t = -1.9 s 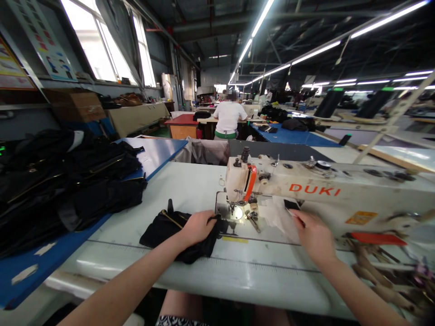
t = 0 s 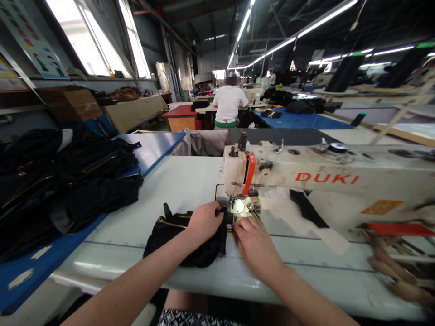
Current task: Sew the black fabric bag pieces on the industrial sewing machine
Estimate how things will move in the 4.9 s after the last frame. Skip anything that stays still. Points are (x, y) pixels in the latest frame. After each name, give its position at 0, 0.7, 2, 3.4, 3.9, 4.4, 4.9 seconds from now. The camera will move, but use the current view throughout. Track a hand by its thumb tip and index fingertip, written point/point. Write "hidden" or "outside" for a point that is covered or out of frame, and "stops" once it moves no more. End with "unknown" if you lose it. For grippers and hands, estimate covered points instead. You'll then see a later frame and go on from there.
black zippered fabric bag: (185, 239) (186, 240) (194, 228) (195, 216) (195, 217) (166, 260) (163, 276)
small black fabric tab: (229, 218) (229, 217) (232, 207) hidden hidden hidden hidden
left hand: (221, 213)/(221, 213) (221, 214)/(220, 213) (225, 205)/(223, 205) (225, 196)/(224, 195) (226, 196)/(224, 196) (204, 224)/(206, 225) (96, 290)/(118, 270)
right hand: (238, 234)/(233, 230) (240, 228)/(234, 227) (238, 217)/(236, 218) (242, 215)/(242, 221) (243, 215)/(241, 220) (209, 250)/(198, 245) (189, 230)/(194, 232)

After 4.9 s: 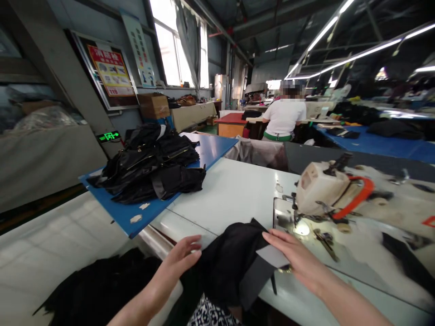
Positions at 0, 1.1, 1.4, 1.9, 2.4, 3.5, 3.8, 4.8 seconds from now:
black zippered fabric bag: (235, 263) (211, 223) (221, 185) (248, 217) (251, 217) (254, 217) (256, 215) (258, 213)
left hand: (198, 249)/(200, 241) (207, 237)/(208, 220) (242, 201)/(236, 187) (270, 228)/(263, 218) (269, 223)/(259, 207) (270, 242)/(288, 238) (277, 239)/(288, 238) (281, 237)/(289, 235)
right hand: (264, 232)/(263, 236) (262, 252)/(255, 235) (228, 239)/(226, 230) (277, 238)/(272, 242) (281, 237)/(277, 240) (282, 234)/(286, 238) (284, 232)/(287, 236) outside

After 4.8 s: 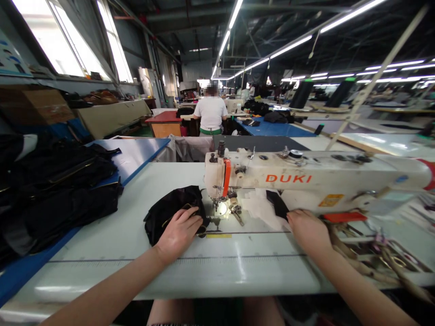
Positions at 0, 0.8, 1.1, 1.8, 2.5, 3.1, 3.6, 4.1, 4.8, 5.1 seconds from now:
black zippered fabric bag: (175, 215) (174, 215) (173, 215) (172, 214) (174, 211) (187, 207) stops
small black fabric tab: hidden hidden hidden (288, 213) (209, 221) (215, 221) (214, 220) (215, 221) hidden hidden
left hand: (198, 227)/(206, 222) (197, 226)/(205, 222) (198, 227)/(205, 222) (196, 227)/(203, 221) (193, 222)/(201, 215) (207, 224)/(212, 219) (209, 224)/(213, 220) (209, 224)/(213, 220) (207, 228)/(213, 222) (208, 225)/(212, 221)
right hand: (292, 217)/(291, 222) (290, 211)/(290, 213) (286, 213)/(287, 217) (291, 208)/(290, 211) (216, 228)/(207, 223) (222, 230)/(215, 229) (223, 229)/(215, 227) stops

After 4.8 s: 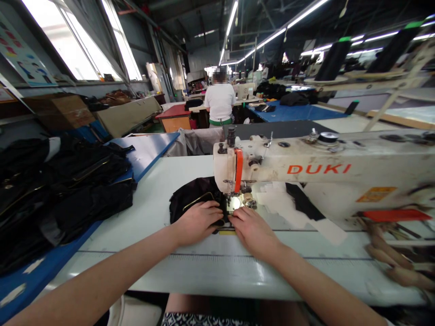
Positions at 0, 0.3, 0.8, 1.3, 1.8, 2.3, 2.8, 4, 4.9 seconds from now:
left hand: (218, 225)/(225, 218) (220, 221)/(224, 217) (223, 212)/(226, 208) (224, 210)/(226, 207) (225, 210)/(227, 207) (225, 206)/(226, 205) (224, 205)/(226, 203) (222, 216)/(225, 211) (226, 211)/(229, 208)
right hand: (234, 224)/(229, 221) (235, 224)/(231, 223) (236, 212)/(234, 214) (236, 209)/(235, 212) (237, 212)/(235, 213) (239, 210)/(236, 212) (239, 211)/(236, 211) (234, 217)/(232, 217) (238, 212)/(235, 213)

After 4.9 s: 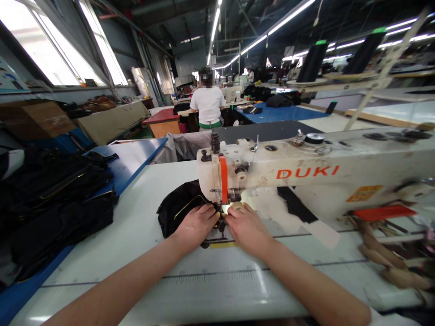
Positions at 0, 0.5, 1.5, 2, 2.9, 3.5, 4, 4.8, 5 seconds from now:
black zippered fabric bag: (186, 208) (187, 209) (186, 208) (152, 245) (137, 242) outside outside hidden hidden
left hand: (216, 222)/(219, 218) (216, 220)/(218, 218) (214, 217)/(218, 214) (173, 293)/(181, 273) (132, 263)/(132, 257) outside outside unknown
right hand: (229, 222)/(226, 223) (228, 222)/(226, 222) (230, 221)/(229, 222) (223, 236)/(212, 232) (168, 224)/(163, 227) (148, 295)/(157, 285) (138, 316)/(141, 301) outside unknown

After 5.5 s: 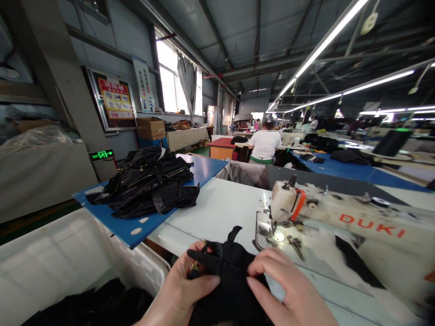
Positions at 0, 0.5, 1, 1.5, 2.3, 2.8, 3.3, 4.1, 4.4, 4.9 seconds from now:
black zippered fabric bag: (226, 283) (235, 286) (240, 290) (247, 295) (256, 298) (247, 288) (203, 208) (228, 238) (229, 240) (235, 236)
left hand: (222, 277)/(214, 253) (210, 270)/(206, 251) (237, 264)/(238, 262) (237, 260)/(243, 266) (246, 286)/(234, 288) (240, 272)/(238, 276) (230, 198)/(228, 203) (260, 239)/(260, 240) (262, 238)/(262, 240) (267, 234)/(266, 234)
right hand: (252, 277)/(253, 283) (255, 261)/(254, 268) (253, 262)/(251, 272) (253, 267)/(246, 270) (253, 291)/(246, 290) (254, 277)/(246, 279) (223, 219)/(223, 226) unknown

